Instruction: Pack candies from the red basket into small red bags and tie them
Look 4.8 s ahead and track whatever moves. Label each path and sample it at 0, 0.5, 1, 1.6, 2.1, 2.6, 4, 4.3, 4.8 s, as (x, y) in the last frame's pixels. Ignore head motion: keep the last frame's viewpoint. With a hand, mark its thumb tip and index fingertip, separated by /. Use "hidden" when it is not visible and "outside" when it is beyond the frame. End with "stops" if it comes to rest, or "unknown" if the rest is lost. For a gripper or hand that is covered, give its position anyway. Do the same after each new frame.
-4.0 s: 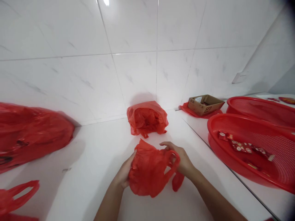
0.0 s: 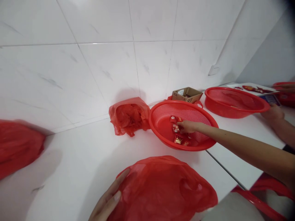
small red plastic bag: hidden (153, 188) (148, 184) (151, 183) (152, 183) (152, 182) (150, 184) (152, 183) (146, 183)
pair of dark red wrapped candies: (177, 128) (149, 169) (156, 170) stops
handful of red and gold wrapped candies: (181, 141) (181, 141) (179, 141) (177, 140) (186, 139) hidden (148, 184) stops
small red wrapped candies: (175, 119) (175, 119) (175, 119) (175, 119) (175, 119) (175, 119) (173, 120) (168, 120) (147, 173)
right hand: (180, 132)/(176, 125) (157, 169)/(151, 163) (154, 152)/(151, 150) (180, 144)/(177, 144) (190, 140)/(184, 139) unknown

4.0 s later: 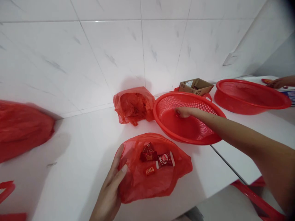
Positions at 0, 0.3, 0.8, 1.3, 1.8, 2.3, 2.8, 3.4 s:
small red plastic bag: (152, 170) (153, 169) (148, 168) (147, 175) (148, 174) (148, 173) (148, 165) (146, 198)
red plastic basket: (190, 118) (190, 118) (190, 118) (190, 118) (191, 112) stops
small red wrapped candies: (178, 112) (174, 111) (149, 160) stops
left hand: (124, 160)/(122, 147) (125, 159)/(121, 146) (124, 160)/(119, 146) (120, 178)/(113, 162) (118, 180)/(119, 170) (118, 179)/(120, 175) (104, 177)/(111, 175) (105, 208)/(107, 173)
right hand: (177, 116)/(177, 115) (175, 117)/(173, 118) (157, 150)/(144, 145) (188, 162)/(183, 158) (210, 140)/(211, 133) (184, 159)/(180, 151) (186, 146)/(183, 145) (183, 144)/(181, 140)

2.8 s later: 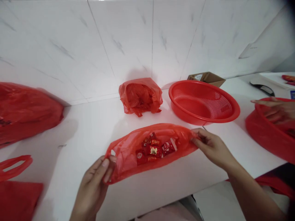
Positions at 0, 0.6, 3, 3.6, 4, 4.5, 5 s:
small red plastic bag: (151, 151) (149, 178) (120, 134) (123, 169) (118, 168) (128, 156) (125, 169)
left hand: (110, 157)/(116, 157) (111, 182)/(113, 154) (71, 133)/(63, 108) (63, 116)/(65, 81) unknown
right hand: (189, 137)/(186, 136) (189, 132)/(188, 127) (188, 76)/(183, 70) (153, 90)/(141, 87) (130, 103)/(125, 92) (151, 103)/(144, 105) (96, 127)/(93, 125)

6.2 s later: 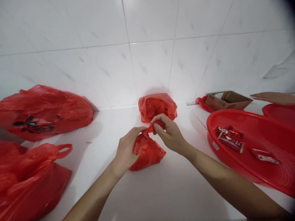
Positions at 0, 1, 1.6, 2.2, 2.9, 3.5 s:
small red plastic bag: (147, 152) (147, 152) (149, 146) (144, 148) (148, 143) (148, 148)
left hand: (141, 141)/(148, 129) (135, 141)/(138, 142) (135, 140)/(139, 138) (136, 138)/(136, 138) (131, 137)/(132, 138) (147, 141)/(147, 138)
right hand: (154, 125)/(151, 126) (154, 135)/(154, 136) (158, 132)/(158, 132) (145, 152)/(144, 142) (169, 130)/(168, 131) (169, 128)/(168, 130)

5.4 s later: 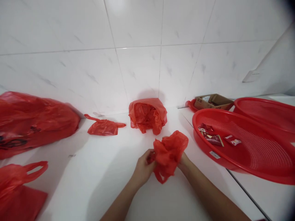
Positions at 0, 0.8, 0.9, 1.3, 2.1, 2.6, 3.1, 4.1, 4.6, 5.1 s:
small red plastic bag: (172, 152) (151, 152) (153, 149) (160, 171) (156, 176) (152, 167) (159, 166) (144, 171) (157, 167) (148, 176)
crumpled red plastic bag: (161, 150) (128, 140) (126, 136) (132, 132) (152, 116) (149, 117) hidden hidden hidden hidden
left hand: (159, 159)/(159, 154) (132, 146)/(134, 148) (127, 143)/(130, 146) (134, 143)/(135, 146) (158, 121)/(159, 117) (157, 121)/(154, 112) (144, 157)/(140, 170) (134, 173)/(139, 159) (129, 166)/(134, 161) (106, 162)/(107, 157)

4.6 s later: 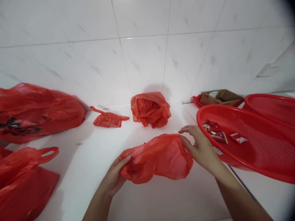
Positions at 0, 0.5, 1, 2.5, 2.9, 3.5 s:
small red plastic bag: (158, 158) (148, 166) (162, 164) (174, 192) (175, 191) (167, 186)
small red and white wrapped candies: (210, 125) (210, 125) (210, 125) (200, 125) (199, 121) (200, 117)
left hand: (131, 155)/(136, 151) (110, 151)/(111, 146) (143, 160)/(145, 157) (141, 181)/(143, 170) (141, 181)/(142, 168) (140, 176)/(139, 163)
right hand: (184, 139)/(181, 136) (177, 170)/(168, 164) (183, 180)/(160, 164) (198, 127)/(198, 118) (199, 124)/(199, 122) (198, 117)/(199, 116)

